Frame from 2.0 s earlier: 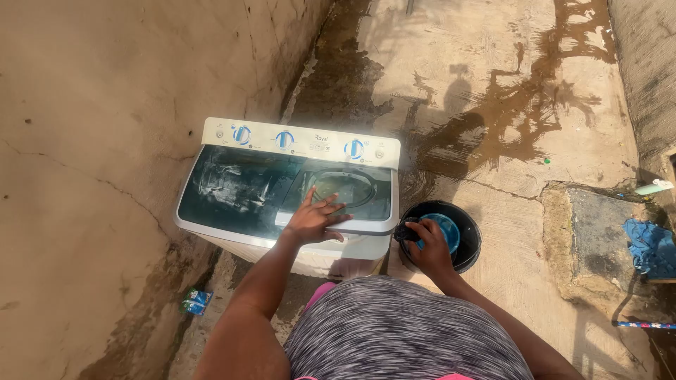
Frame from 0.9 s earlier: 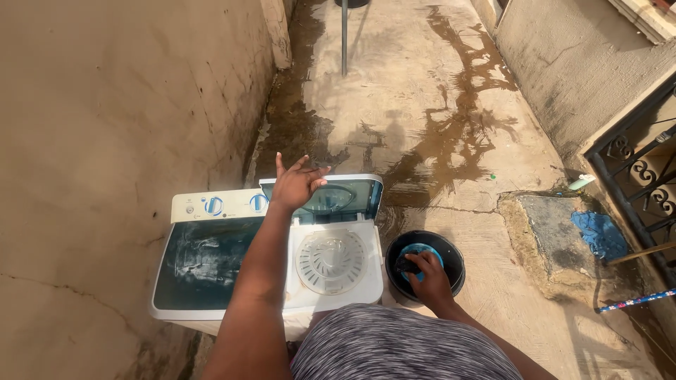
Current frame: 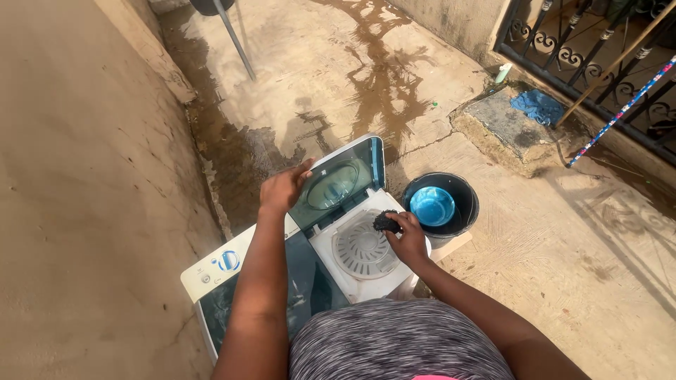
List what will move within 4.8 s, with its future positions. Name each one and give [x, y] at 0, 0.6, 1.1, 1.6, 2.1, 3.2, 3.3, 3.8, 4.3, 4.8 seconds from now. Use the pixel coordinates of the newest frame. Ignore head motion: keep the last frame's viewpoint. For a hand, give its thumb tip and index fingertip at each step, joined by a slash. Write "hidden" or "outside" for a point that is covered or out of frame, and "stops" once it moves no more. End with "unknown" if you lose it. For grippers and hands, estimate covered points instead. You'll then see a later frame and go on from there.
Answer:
dark teal transparent spin-tub lid: [334, 185] [331, 183] [321, 183] [322, 181] [322, 181] [320, 186] [320, 186] [321, 187] [322, 189] [320, 193]
black scouring pad: [386, 223] [377, 194] [373, 154] [372, 150] [374, 161] [370, 149] [368, 148] [356, 149] [368, 146] [346, 157]
left hand: [312, 172]/[312, 160] [309, 172]/[309, 160] [305, 171]/[306, 160] [304, 170]/[306, 160] [305, 171]/[308, 160] [305, 174]/[306, 159] [308, 176]/[307, 159] [306, 181]/[305, 158] [301, 184]/[308, 161] [297, 182]/[308, 161]
right hand: [384, 233]/[387, 214] [370, 201]/[377, 185] [366, 157]/[375, 154] [372, 147]/[378, 145] [377, 161]/[385, 162] [372, 146]/[380, 145] [369, 146]/[376, 143] [346, 157]/[351, 153] [359, 148]/[361, 149] [336, 160]/[339, 160]

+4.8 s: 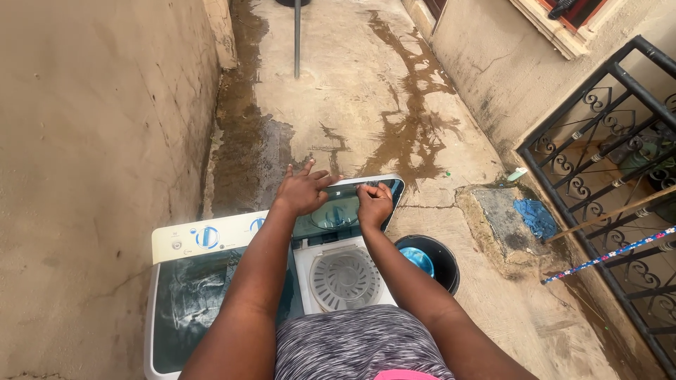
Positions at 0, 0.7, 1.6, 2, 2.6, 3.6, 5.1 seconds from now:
dark teal transparent spin-tub lid: [338, 212] [345, 208] [343, 209] [344, 208] [345, 209] [347, 209] [357, 207]
black scouring pad: [371, 187] [390, 190] [344, 193] [383, 189] [353, 192] [381, 191] [328, 198]
right hand: [361, 186]/[363, 187] [393, 182]/[393, 186] [340, 190]/[344, 193] [384, 181]/[387, 184] [349, 187]/[353, 190] [379, 183]/[384, 184] [329, 192]/[332, 194]

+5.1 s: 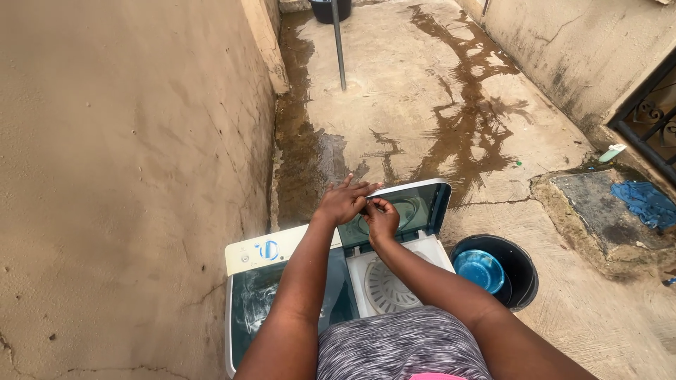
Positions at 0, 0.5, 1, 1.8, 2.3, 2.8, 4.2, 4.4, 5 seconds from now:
right hand: [369, 200]/[372, 200] [348, 209]/[349, 209] [340, 215]/[344, 213] [342, 216]/[344, 217] [341, 230]/[343, 234] [337, 227]/[339, 229] [338, 219]/[341, 215] [338, 221]/[341, 220] [350, 209]/[348, 208]

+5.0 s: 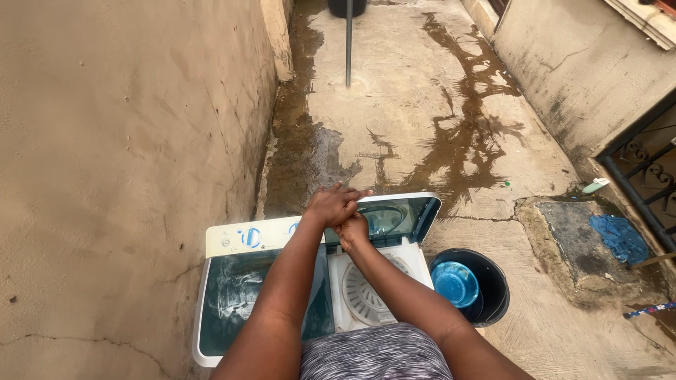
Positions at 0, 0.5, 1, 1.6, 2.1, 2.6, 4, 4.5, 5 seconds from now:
black scouring pad: hidden [373, 209] [362, 206] [403, 199] [379, 200] [392, 200] [420, 194] [422, 194] [436, 196]
left hand: [356, 202]/[366, 191] [355, 203]/[368, 191] [355, 214]/[368, 190] [348, 221]/[368, 192] stops
right hand: [341, 206]/[339, 205] [385, 204]/[394, 205] [369, 205]/[373, 200] [409, 196]/[416, 197] [381, 197]/[390, 202] [398, 195]/[406, 200] [421, 189]/[429, 194] [426, 189]/[433, 195] [437, 191]/[442, 196]

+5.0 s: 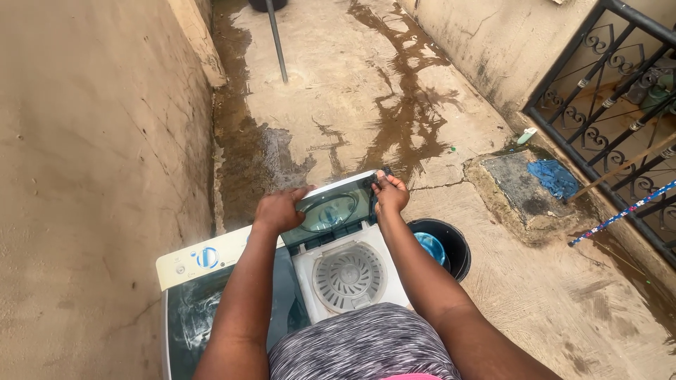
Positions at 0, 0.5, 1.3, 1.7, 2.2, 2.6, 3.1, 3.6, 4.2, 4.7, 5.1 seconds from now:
black scouring pad: [381, 176] [382, 173] [381, 188] [384, 186] [389, 185] [385, 193] [389, 182] [384, 193] [384, 195] [378, 211] [387, 191]
right hand: [381, 172]/[386, 176] [376, 179]/[382, 171] [383, 186]/[390, 185] [378, 185]/[389, 179] [381, 183]/[392, 179] [382, 189]/[391, 186] [382, 184]/[390, 177] [385, 192]/[392, 190] [384, 194]/[393, 193] [385, 206]/[393, 207] [388, 186]/[395, 185]

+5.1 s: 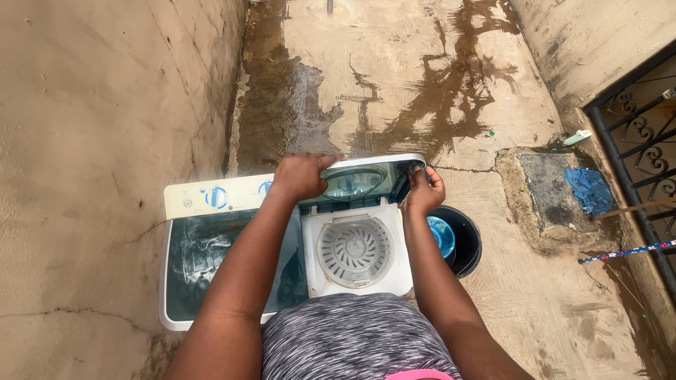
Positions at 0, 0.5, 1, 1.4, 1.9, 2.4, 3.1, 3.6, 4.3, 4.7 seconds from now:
black scouring pad: [417, 171] [402, 184] [406, 180] [412, 170] [407, 175] [410, 174] [394, 189] [411, 171] [409, 179] [408, 177]
right hand: [420, 167]/[427, 167] [406, 181]/[417, 185] [408, 176]/[415, 187] [409, 180]/[409, 186] [399, 189]/[398, 190] [407, 179]/[405, 178] [387, 202]/[384, 192] [391, 183]/[407, 166] [381, 202]/[396, 181] [393, 192]/[402, 170]

